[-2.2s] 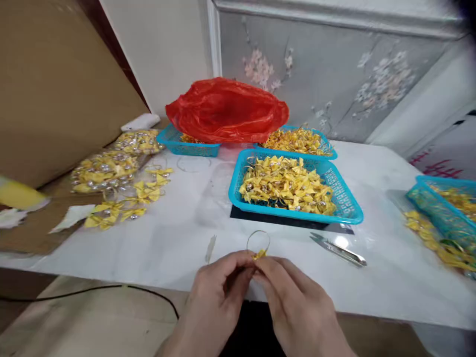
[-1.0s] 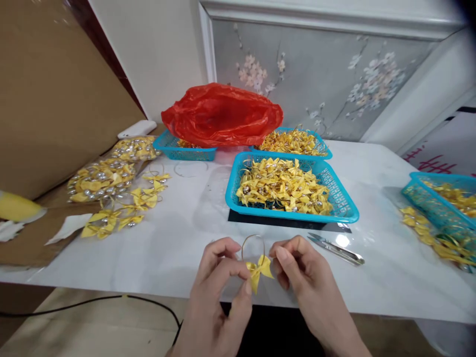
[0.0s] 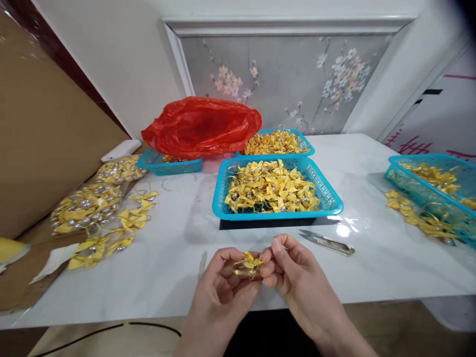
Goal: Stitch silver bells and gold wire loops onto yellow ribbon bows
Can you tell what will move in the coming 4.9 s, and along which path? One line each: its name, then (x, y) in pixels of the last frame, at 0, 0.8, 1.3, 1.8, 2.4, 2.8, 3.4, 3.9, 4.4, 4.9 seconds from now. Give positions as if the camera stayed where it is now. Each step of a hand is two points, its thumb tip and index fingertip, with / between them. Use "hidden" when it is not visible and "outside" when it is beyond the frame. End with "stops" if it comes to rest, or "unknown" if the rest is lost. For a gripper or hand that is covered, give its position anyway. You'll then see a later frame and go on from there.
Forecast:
yellow ribbon bow with silver bell and gold loop: (248, 264) (248, 282) (249, 279) (243, 278) (247, 278) (245, 281) (248, 311) (254, 305) (254, 282) (242, 278)
metal thread snips: (328, 243) (328, 243) (328, 243) (328, 243) (328, 243) (328, 243) (328, 243) (328, 243) (328, 238) (275, 296)
left hand: (264, 278)/(246, 263) (268, 283)/(273, 274) (252, 297)/(247, 275) (243, 290)/(244, 279) (255, 279)/(248, 282) (257, 285)/(256, 271) (253, 306)/(257, 292) (259, 300)/(259, 321) (263, 277)/(265, 280) (250, 278)/(252, 269)
right hand: (269, 238)/(272, 253) (268, 247)/(273, 259) (262, 252)/(267, 248) (258, 252)/(260, 247) (265, 251)/(266, 246) (264, 294)/(241, 290) (272, 280)/(252, 245) (285, 252)/(274, 228) (334, 243)/(329, 241) (282, 301)/(262, 289)

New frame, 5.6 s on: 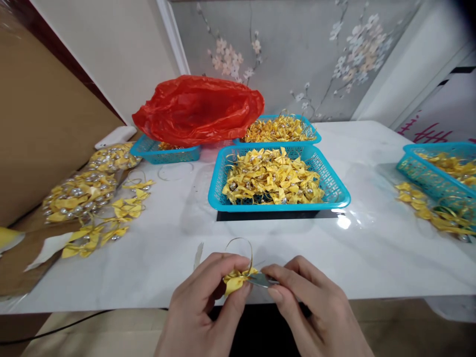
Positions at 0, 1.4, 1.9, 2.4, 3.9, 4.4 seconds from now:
yellow ribbon bow with silver bell and gold loop: (239, 279) hidden hidden hidden outside outside
metal thread snips: (266, 282) (317, 240) stops
right hand: (274, 287)/(256, 271) (282, 250)/(284, 222) unknown

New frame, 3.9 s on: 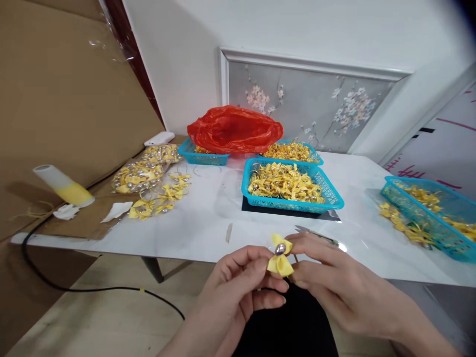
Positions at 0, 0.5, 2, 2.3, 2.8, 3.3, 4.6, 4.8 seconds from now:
yellow ribbon bow with silver bell and gold loop: (280, 255) (280, 259) (279, 254) (260, 257) (131, 213) (194, 169) (208, 170) (208, 170)
left hand: (270, 255)/(275, 263) (273, 252)/(276, 265) (270, 256)/(261, 239) (261, 259)/(249, 241) (151, 215)/(144, 209) (196, 165)/(198, 164) (261, 235)/(271, 241) (262, 234)/(270, 243)
right hand: (305, 271)/(299, 293) (304, 273)/(290, 289) (277, 250)/(277, 269) (270, 223)/(262, 236) (256, 242)/(249, 245) (263, 240)/(257, 253) (283, 233)/(278, 239) (286, 235)/(279, 241)

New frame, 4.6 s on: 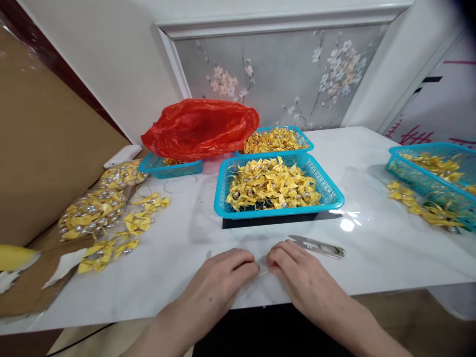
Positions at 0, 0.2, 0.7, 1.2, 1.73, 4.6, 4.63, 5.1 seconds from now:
thin sewing needle: (262, 273) (260, 269) (256, 261) (255, 260) (278, 260) hidden hidden hidden
left hand: (246, 271)/(260, 276) (249, 267)/(260, 278) (250, 253)/(254, 267) (243, 255)/(245, 269) (278, 255)/(272, 265) unknown
right hand: (274, 262)/(269, 272) (278, 264)/(270, 275) (266, 261)/(258, 271) (270, 257)/(254, 261) (292, 258)/(277, 262) (376, 232)/(366, 235) (376, 231)/(366, 234) unknown

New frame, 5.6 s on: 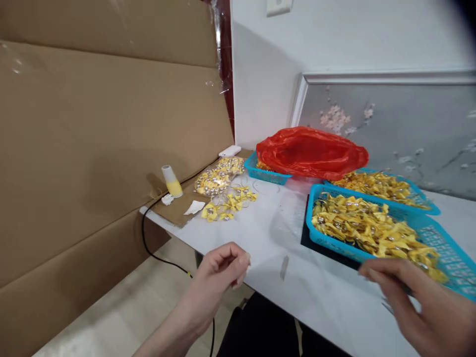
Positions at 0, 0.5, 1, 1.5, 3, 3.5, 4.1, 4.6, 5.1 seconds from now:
white cone of yellow thread: (172, 181) (172, 181) (172, 181) (172, 181) (193, 221) (311, 291) (347, 336) (318, 337) (298, 335)
left hand: (250, 252)/(245, 271) (137, 272)/(136, 295) (112, 281)/(116, 301) (113, 285)/(113, 292) (151, 230)/(175, 201) unknown
right hand: (359, 272)/(354, 268) (181, 217)/(184, 216) (179, 221)/(185, 215) (186, 214)/(179, 201) (286, 339)/(274, 300) outside/(333, 317) outside outside outside

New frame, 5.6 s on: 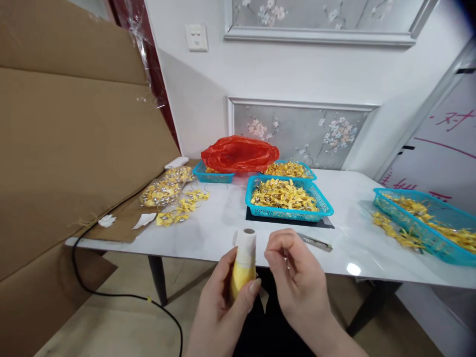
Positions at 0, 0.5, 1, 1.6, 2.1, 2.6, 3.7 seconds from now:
white cone of yellow thread: (244, 268) (232, 285) (242, 279) (246, 277) (243, 270) (257, 270) (226, 260)
left hand: (255, 277)/(246, 248) (234, 258)/(256, 255) (232, 260)/(250, 256) (239, 266)/(242, 245) (260, 278)/(240, 244) (262, 305)/(247, 245) (217, 261)/(227, 239)
right hand: (271, 247)/(269, 259) (275, 246)/(266, 252) (260, 265)/(258, 270) (271, 250)/(269, 257) (276, 249)/(273, 264) (272, 241)/(266, 220) (267, 245)/(265, 263)

